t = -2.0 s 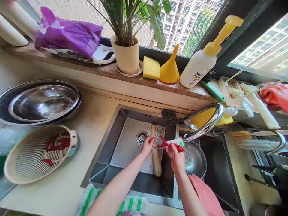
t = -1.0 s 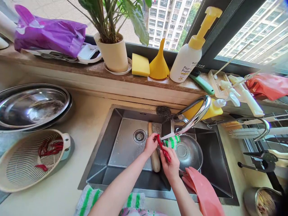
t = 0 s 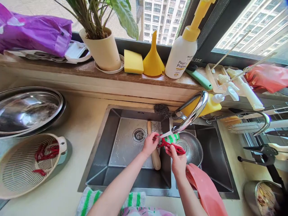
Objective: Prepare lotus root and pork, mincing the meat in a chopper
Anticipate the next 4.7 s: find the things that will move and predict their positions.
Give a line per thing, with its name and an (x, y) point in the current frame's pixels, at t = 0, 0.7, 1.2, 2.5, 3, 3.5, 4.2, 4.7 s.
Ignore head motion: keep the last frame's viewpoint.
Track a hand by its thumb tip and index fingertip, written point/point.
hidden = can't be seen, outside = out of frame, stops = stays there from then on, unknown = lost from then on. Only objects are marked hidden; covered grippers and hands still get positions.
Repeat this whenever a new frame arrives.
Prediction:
red vegetable peeler: (171, 146) (171, 146) (170, 141) (178, 123) (181, 123) (184, 149) (171, 158) (152, 161)
long pale peeled root: (154, 152) (154, 152) (154, 152) (153, 144) (157, 132) (137, 134) (131, 163) (140, 174)
left hand: (158, 138)/(160, 136) (158, 140)/(160, 141) (155, 145)/(156, 144) (155, 144)/(151, 141) (158, 132)/(158, 129) (142, 134)/(141, 131) (124, 146)/(137, 146) (140, 151)/(149, 159)
right hand: (172, 145)/(172, 144) (171, 146)/(172, 144) (174, 139)/(173, 138) (174, 124)/(175, 121) (177, 125)/(178, 119) (192, 144)/(184, 143) (175, 149)/(172, 149) (154, 151)/(153, 146)

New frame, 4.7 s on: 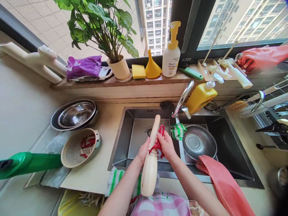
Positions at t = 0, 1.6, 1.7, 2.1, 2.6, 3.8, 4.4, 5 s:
red vegetable peeler: (158, 140) (153, 155) (152, 155) (174, 132) (174, 124) (171, 129) (177, 128) (166, 135)
long pale peeled root: (151, 156) (145, 158) (145, 159) (142, 165) (139, 169) (134, 163) (133, 162) (138, 156)
left hand: (149, 137)/(158, 143) (150, 140)/(152, 145) (151, 141)/(152, 146) (148, 146)/(154, 148) (144, 163)/(147, 151) (140, 164)/(137, 160) (138, 163)/(139, 151) (138, 161)/(139, 149)
right hand: (158, 132)/(159, 130) (153, 142)/(152, 141) (153, 140)/(153, 140) (178, 124)/(178, 127) (176, 118)/(177, 120) (174, 122)/(175, 124) (177, 123)/(179, 127) (173, 124)/(174, 126)

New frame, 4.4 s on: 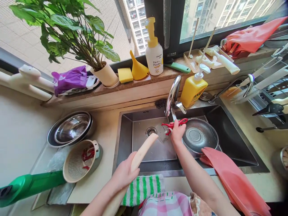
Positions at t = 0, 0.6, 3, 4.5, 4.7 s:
red vegetable peeler: (173, 125) (163, 133) (161, 139) (161, 137) (166, 131)
long pale peeled root: (133, 167) (138, 160) (112, 182) (138, 164) (135, 160)
left hand: (138, 167)/(139, 154) (138, 165)/(138, 152) (115, 164)/(134, 153) (128, 178)/(135, 158) (127, 173)/(131, 154)
right hand: (173, 120)/(175, 124) (168, 121)/(170, 124) (159, 127)/(160, 132) (164, 124)/(167, 127) (166, 123)/(168, 126)

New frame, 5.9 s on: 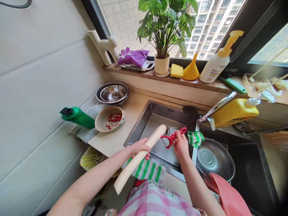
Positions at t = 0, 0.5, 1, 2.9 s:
red vegetable peeler: (173, 137) (163, 139) (199, 126) (203, 129)
long pale peeled root: (140, 157) (137, 162) (147, 152) (185, 138)
left hand: (152, 149)/(151, 143) (149, 149)/(152, 154) (155, 139)/(158, 146) (177, 117)/(188, 123)
right hand: (175, 131)/(174, 133) (170, 130)/(169, 132) (195, 125)/(194, 127) (205, 132)/(205, 123)

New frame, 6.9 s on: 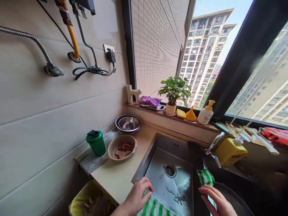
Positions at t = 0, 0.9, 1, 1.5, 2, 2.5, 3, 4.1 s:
purple plastic pack: (150, 101) (150, 99) (149, 96) (151, 98) (152, 98) (152, 96) (152, 96) (149, 102)
left hand: (151, 194)/(153, 194) (146, 101)/(148, 97) (147, 99)/(149, 95) (146, 101)/(148, 100) (145, 103)/(146, 104) (147, 99)/(148, 100) (144, 100)/(145, 98) (144, 103)/(144, 104)
right hand: (197, 187)/(194, 183) (156, 97)/(157, 98) (156, 95)/(158, 95) (156, 108)/(156, 107) (155, 108)/(155, 106) (157, 102)/(157, 102) (158, 101)/(158, 101) (155, 106)/(155, 107)

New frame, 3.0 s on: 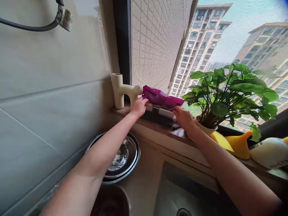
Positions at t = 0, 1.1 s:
purple plastic pack: (162, 98) (156, 109)
white grater slicer: (161, 112) (158, 121)
left hand: (147, 105)/(149, 103) (147, 113)/(146, 113)
right hand: (174, 111)/(173, 109) (170, 120)/(168, 122)

